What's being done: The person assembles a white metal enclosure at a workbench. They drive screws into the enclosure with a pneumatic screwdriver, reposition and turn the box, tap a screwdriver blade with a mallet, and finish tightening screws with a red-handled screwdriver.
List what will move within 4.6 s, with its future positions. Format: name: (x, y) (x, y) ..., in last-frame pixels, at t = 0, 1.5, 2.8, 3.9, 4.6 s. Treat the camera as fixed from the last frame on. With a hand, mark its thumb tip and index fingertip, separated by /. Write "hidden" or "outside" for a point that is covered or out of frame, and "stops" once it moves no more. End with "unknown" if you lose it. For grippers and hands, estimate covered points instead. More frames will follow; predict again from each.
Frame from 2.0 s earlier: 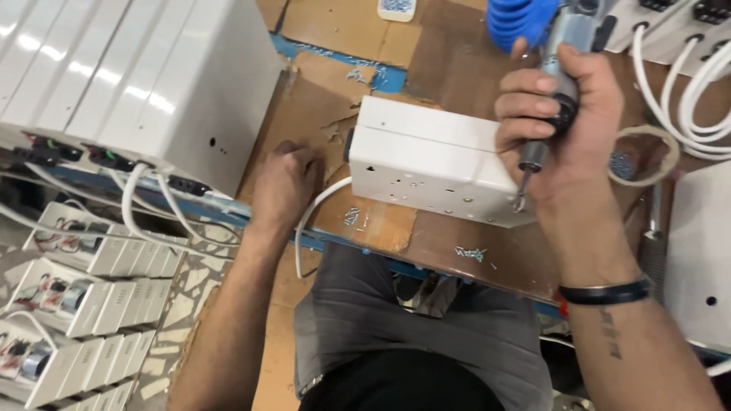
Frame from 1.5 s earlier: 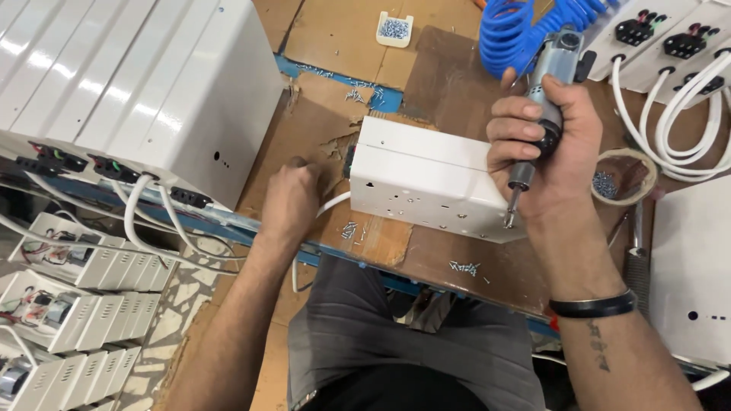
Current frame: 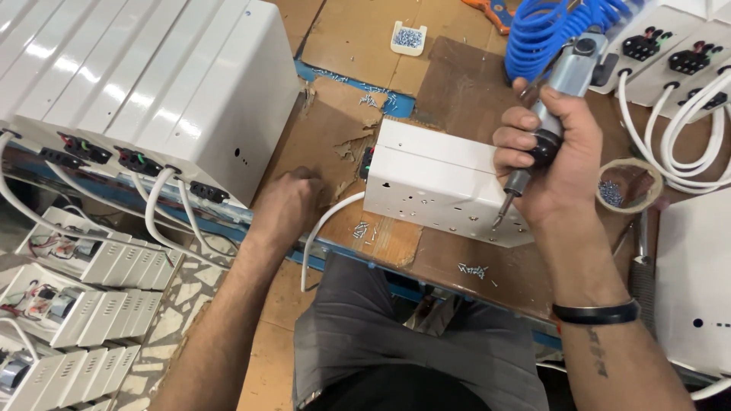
pneumatic screwdriver: (554, 108) (551, 135) (479, 35) (470, 36) (476, 19)
white metal enclosure: (445, 180) (445, 180) (458, 189) (451, 189) (458, 187)
small screw: hidden (408, 233) (393, 149) (391, 149) hidden
left hand: (325, 202)/(319, 194) (398, 243)/(402, 229) (404, 146)/(368, 105) (403, 147)/(371, 117) (397, 145)/(368, 111)
right hand: (553, 91)/(524, 86) (492, 125)/(527, 64) (444, 29)/(448, 5) (404, 67)/(429, 18) (399, 71)/(418, 5)

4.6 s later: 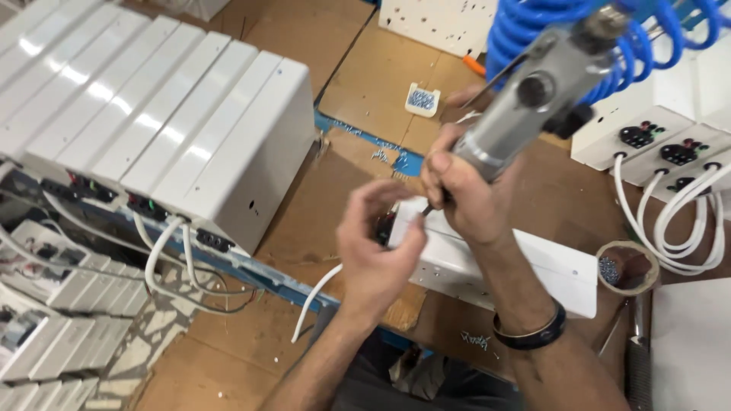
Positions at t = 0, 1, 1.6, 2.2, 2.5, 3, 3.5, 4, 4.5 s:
pneumatic screwdriver: (514, 120) (548, 79) (514, 114) (503, 120) (500, 127) (485, 124) (490, 133) (518, 138) (558, 114)
white metal enclosure: (474, 260) (492, 279) (469, 252) (463, 248) (462, 252) (465, 257) (503, 261) (478, 264) (479, 257)
left hand: (420, 217)/(395, 182) (626, 110)/(574, 28) (429, 220)/(423, 209) (421, 219)/(418, 210) (424, 219)/(418, 208) (419, 221)/(416, 206) (434, 222)/(425, 205) (431, 219)/(426, 209) (420, 217)/(416, 208)
right hand: (436, 155)/(458, 97) (434, 156)/(447, 89) (449, 149)/(442, 118) (444, 152)/(435, 113) (437, 158)/(433, 128) (422, 162)/(417, 131) (429, 163)/(434, 124) (457, 143)/(466, 104) (524, 118)/(539, 130)

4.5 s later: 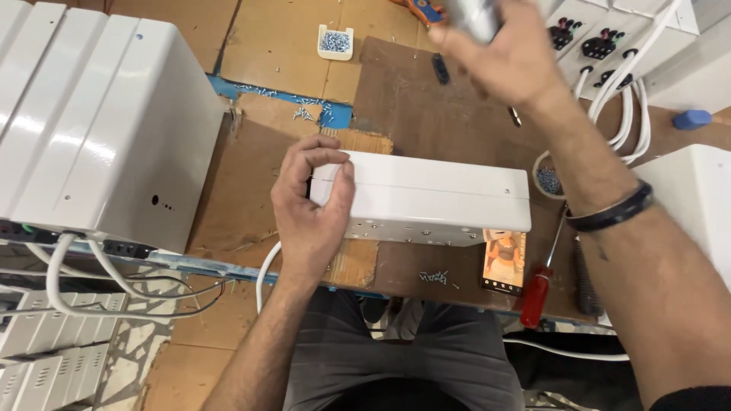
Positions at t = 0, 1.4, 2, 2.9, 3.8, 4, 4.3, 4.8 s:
pneumatic screwdriver: (474, 16) (429, 120) stops
left hand: (348, 169)/(341, 160) (341, 165)/(333, 155) (310, 275)/(301, 248) (337, 274)/(332, 250) (335, 266)/(337, 242) (332, 265)/(339, 245) (329, 267)/(341, 244) (327, 267)/(345, 246)
right hand: (441, 30)/(462, 41) (479, 126)/(482, 82) (471, 164)/(484, 139) (638, 265)/(641, 252) (535, 317)/(533, 319) (449, 342)/(452, 341) (451, 239)/(475, 217) (430, 225)/(450, 191)

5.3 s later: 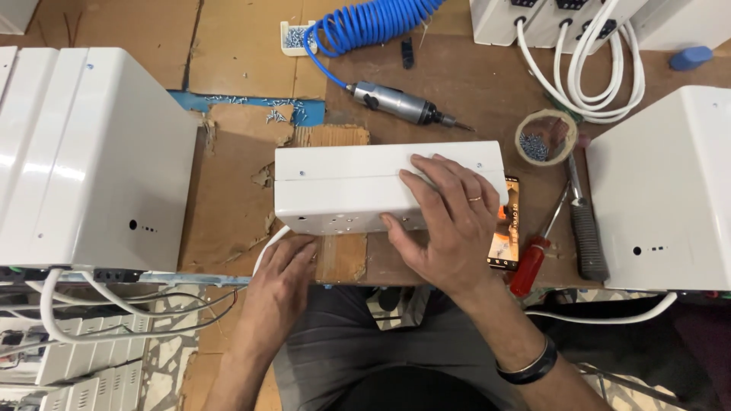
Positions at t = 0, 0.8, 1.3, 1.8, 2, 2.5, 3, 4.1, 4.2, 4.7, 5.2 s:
left hand: (311, 264)/(314, 246) (298, 271)/(300, 253) (302, 268)/(302, 248) (306, 282)/(321, 253) (307, 282)/(320, 254) (301, 279)/(316, 256) (299, 265)/(305, 251) (276, 254)/(278, 238) (259, 254)/(257, 233) (288, 257)/(297, 243) (263, 206)/(251, 184)
right hand: (387, 216)/(404, 176) (383, 217)/(398, 180) (386, 215)/(404, 178) (385, 216)/(402, 179) (387, 216)/(404, 179) (387, 217)/(405, 178) (388, 216)/(404, 177) (407, 228)/(418, 193) (439, 216)/(453, 186) (409, 259)/(418, 234) (430, 222)/(460, 140)

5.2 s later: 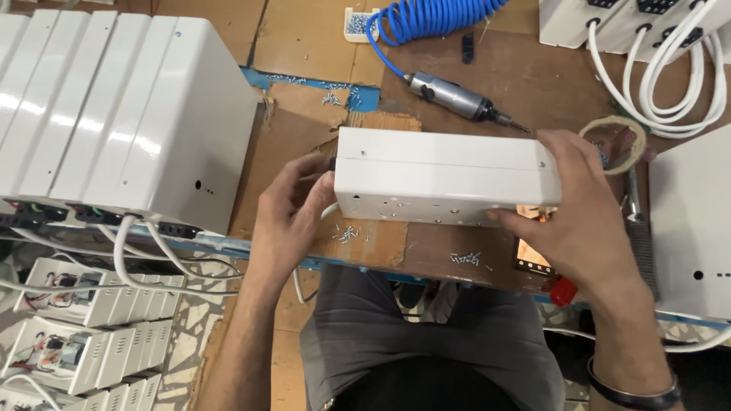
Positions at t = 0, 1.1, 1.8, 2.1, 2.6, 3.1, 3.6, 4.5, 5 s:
white metal enclosure: (445, 175) (414, 140) (414, 181) (412, 187) (417, 156) (430, 139) (420, 144) (427, 144) (428, 143)
left hand: (329, 178)/(318, 156) (359, 174)/(338, 97) (351, 230)/(300, 152) (293, 166)/(328, 179) (329, 221)/(314, 143) (359, 180)/(313, 84) (347, 182)/(284, 107) (386, 88)/(359, 88) (470, 112)/(422, 108)
right hand: (492, 216)/(539, 135) (467, 187)/(507, 110) (550, 166)/(493, 167) (520, 180)/(494, 179) (500, 173)/(522, 122) (481, 185)/(509, 108) (591, 101)/(524, 88) (595, 104)/(524, 102) (512, 208)/(539, 170)

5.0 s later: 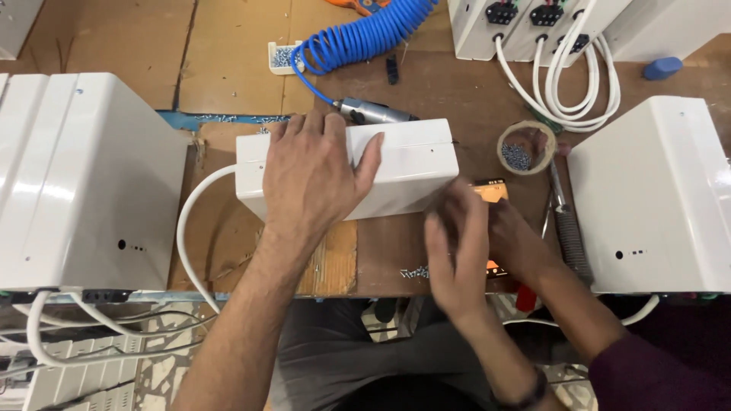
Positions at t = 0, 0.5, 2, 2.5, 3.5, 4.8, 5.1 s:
white metal enclosure: (348, 171) (343, 168) (336, 165) stops
mallet with red head and black grip: (564, 211) (564, 211) (583, 198) (586, 205) (535, 205) (200, 243) (224, 241)
roll of tape: (527, 147) (527, 147) (522, 144) (533, 132) stops
left hand: (376, 139)/(334, 140) (374, 145)/(335, 141) (524, 172)/(510, 110) (497, 233)/(476, 201) (417, 252)/(426, 223) (217, 285)/(212, 261) (232, 282)/(225, 263)
right hand: (434, 221)/(453, 181) (553, 274)/(566, 254) (561, 241)/(591, 213) (567, 248)/(596, 221) (524, 255)/(550, 225) (264, 210)/(289, 140) (263, 209)/(290, 138)

